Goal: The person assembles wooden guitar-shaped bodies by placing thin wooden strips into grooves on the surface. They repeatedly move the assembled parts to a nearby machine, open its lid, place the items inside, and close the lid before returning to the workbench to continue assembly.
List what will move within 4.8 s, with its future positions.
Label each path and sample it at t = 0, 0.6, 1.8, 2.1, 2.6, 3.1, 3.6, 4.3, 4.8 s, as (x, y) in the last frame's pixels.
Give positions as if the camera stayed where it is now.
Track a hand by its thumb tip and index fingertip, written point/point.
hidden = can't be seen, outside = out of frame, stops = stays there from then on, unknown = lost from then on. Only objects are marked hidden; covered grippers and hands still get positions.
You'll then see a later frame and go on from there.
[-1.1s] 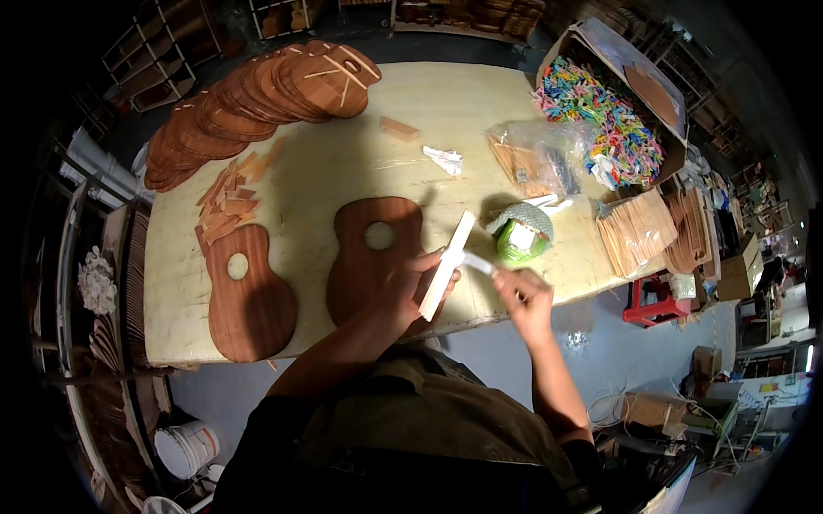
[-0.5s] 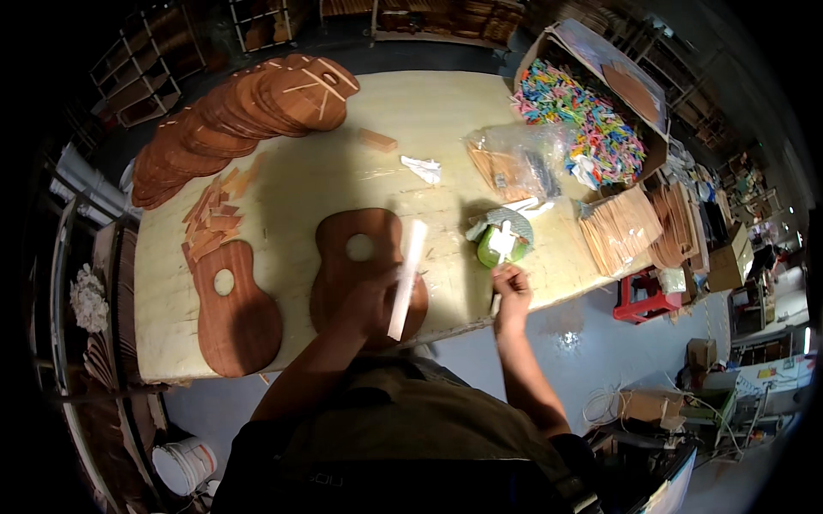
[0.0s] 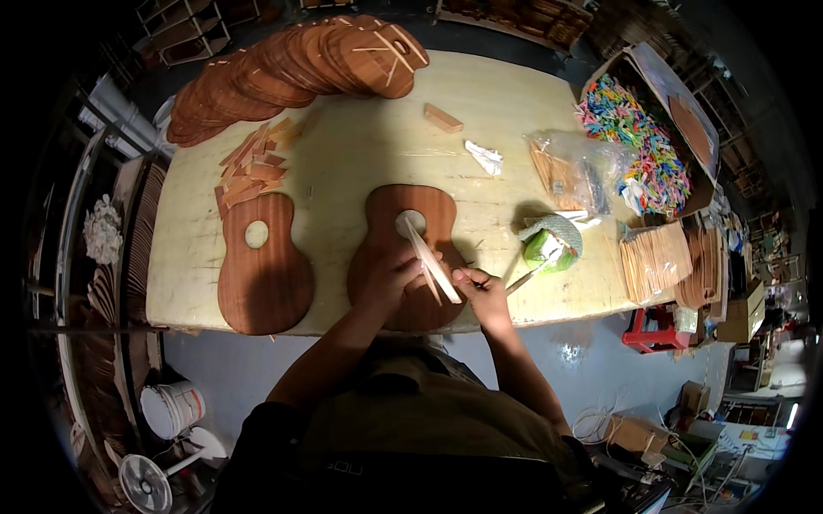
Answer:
thin wooden strip: hidden hidden (390, 221) (405, 242) stops
thin wooden strip: hidden hidden (378, 266) (374, 274) (375, 270) (378, 270) (345, 260) (251, 218) (263, 221)
thin wooden strip: (431, 262) (388, 249) (378, 270) (375, 276) (373, 271) (376, 271) (350, 266) (254, 259) (252, 259)
left hand: (419, 263)/(427, 248) (386, 246)/(380, 235) (373, 266)/(372, 260) (367, 274)/(359, 253) (372, 273)/(365, 246) (375, 271)/(368, 246) (347, 270)/(350, 263) (246, 258)/(241, 255) (245, 257)/(239, 257)
right hand: (459, 276)/(456, 275) (431, 212)/(429, 207) (419, 244)/(423, 238) (441, 247)/(441, 246) (438, 252)/(441, 239) (442, 270)/(454, 246) (374, 275)/(371, 275) (284, 218)/(279, 203) (301, 235)/(305, 217)

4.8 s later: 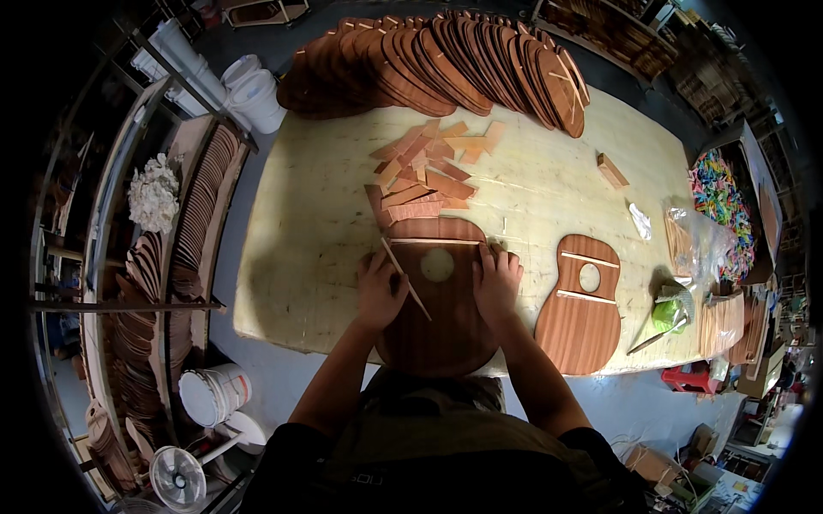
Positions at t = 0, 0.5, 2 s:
thin wooden strip: (406, 279) (407, 279) (437, 289)
left hand: (404, 278)/(396, 277) (401, 279)/(394, 277) (409, 320)/(398, 291)
right hand: (477, 265)/(484, 246) (475, 263)/(484, 248) (478, 306)/(485, 283)

